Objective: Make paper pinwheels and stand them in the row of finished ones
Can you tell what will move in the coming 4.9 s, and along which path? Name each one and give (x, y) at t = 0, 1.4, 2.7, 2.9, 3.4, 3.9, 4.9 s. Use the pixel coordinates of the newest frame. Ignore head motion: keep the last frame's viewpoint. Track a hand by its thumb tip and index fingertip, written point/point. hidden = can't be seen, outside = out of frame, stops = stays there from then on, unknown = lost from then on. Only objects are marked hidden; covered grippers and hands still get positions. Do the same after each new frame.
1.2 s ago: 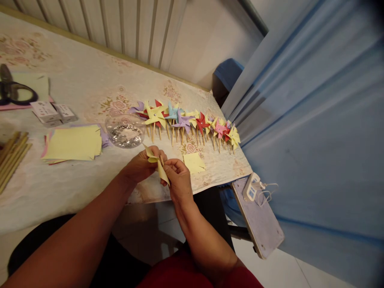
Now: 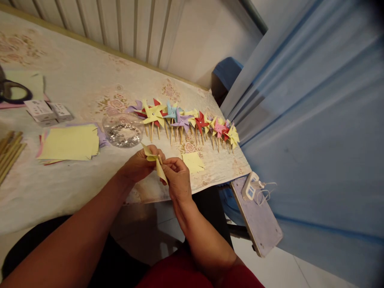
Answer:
yellow paper pinwheel on a stick: (156, 160) (156, 159) (156, 159) (156, 160) (156, 159) (156, 148) (164, 150)
left hand: (158, 159)/(153, 160) (160, 159)/(155, 159) (160, 160)/(156, 160) (161, 160)/(156, 160) (161, 160)/(156, 159) (159, 152)/(157, 145) (160, 156)/(158, 159)
right hand: (161, 163)/(164, 164) (161, 163)/(162, 165) (160, 164)/(162, 166) (161, 164)/(162, 167) (160, 163)/(162, 166) (170, 173)/(170, 173) (173, 170)/(172, 171)

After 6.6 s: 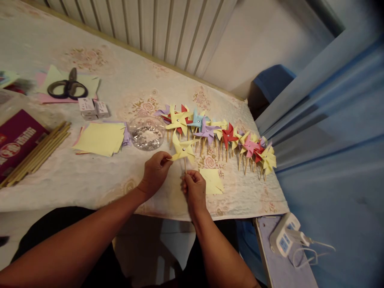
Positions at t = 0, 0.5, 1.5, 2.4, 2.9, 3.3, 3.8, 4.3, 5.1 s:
yellow paper pinwheel on a stick: (183, 150) (183, 150) (183, 150) (176, 153) (174, 155) (172, 156) (172, 156) (176, 156) (183, 151)
left hand: (171, 161)/(170, 159) (171, 159)/(168, 161) (165, 155)/(164, 155) (160, 146)/(159, 142) (159, 144)/(161, 141) (155, 141)/(161, 136) (155, 141)/(160, 142) (160, 146)/(160, 148) (172, 162)/(171, 157)

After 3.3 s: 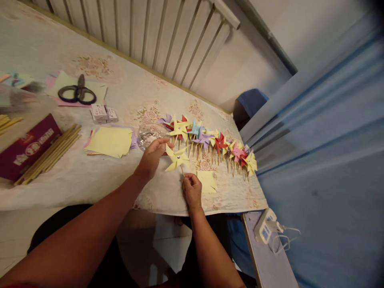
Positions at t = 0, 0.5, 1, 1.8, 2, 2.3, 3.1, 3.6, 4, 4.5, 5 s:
yellow paper pinwheel on a stick: (178, 158) (177, 158) (181, 158) (186, 155) (186, 154) (186, 154) stops
left hand: (167, 145)/(169, 141) (167, 145)/(169, 146) (170, 149)/(168, 151) (178, 163)/(177, 159) (176, 164)/(176, 158) (173, 162)/(174, 160) (173, 161)/(172, 163) (174, 162)/(172, 163) (176, 165)/(177, 161) (180, 169)/(181, 165) (182, 170)/(185, 167)

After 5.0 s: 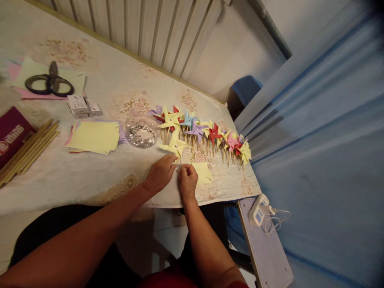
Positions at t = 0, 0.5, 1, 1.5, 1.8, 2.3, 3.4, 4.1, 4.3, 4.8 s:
left hand: (175, 164)/(179, 160) (172, 165)/(176, 161) (174, 166)/(178, 161) (165, 159)/(162, 154) (164, 157)/(161, 150) (164, 155)/(165, 152) (165, 154)/(164, 157) (163, 156)/(165, 149) (164, 157)/(167, 151) (166, 158)/(169, 154)

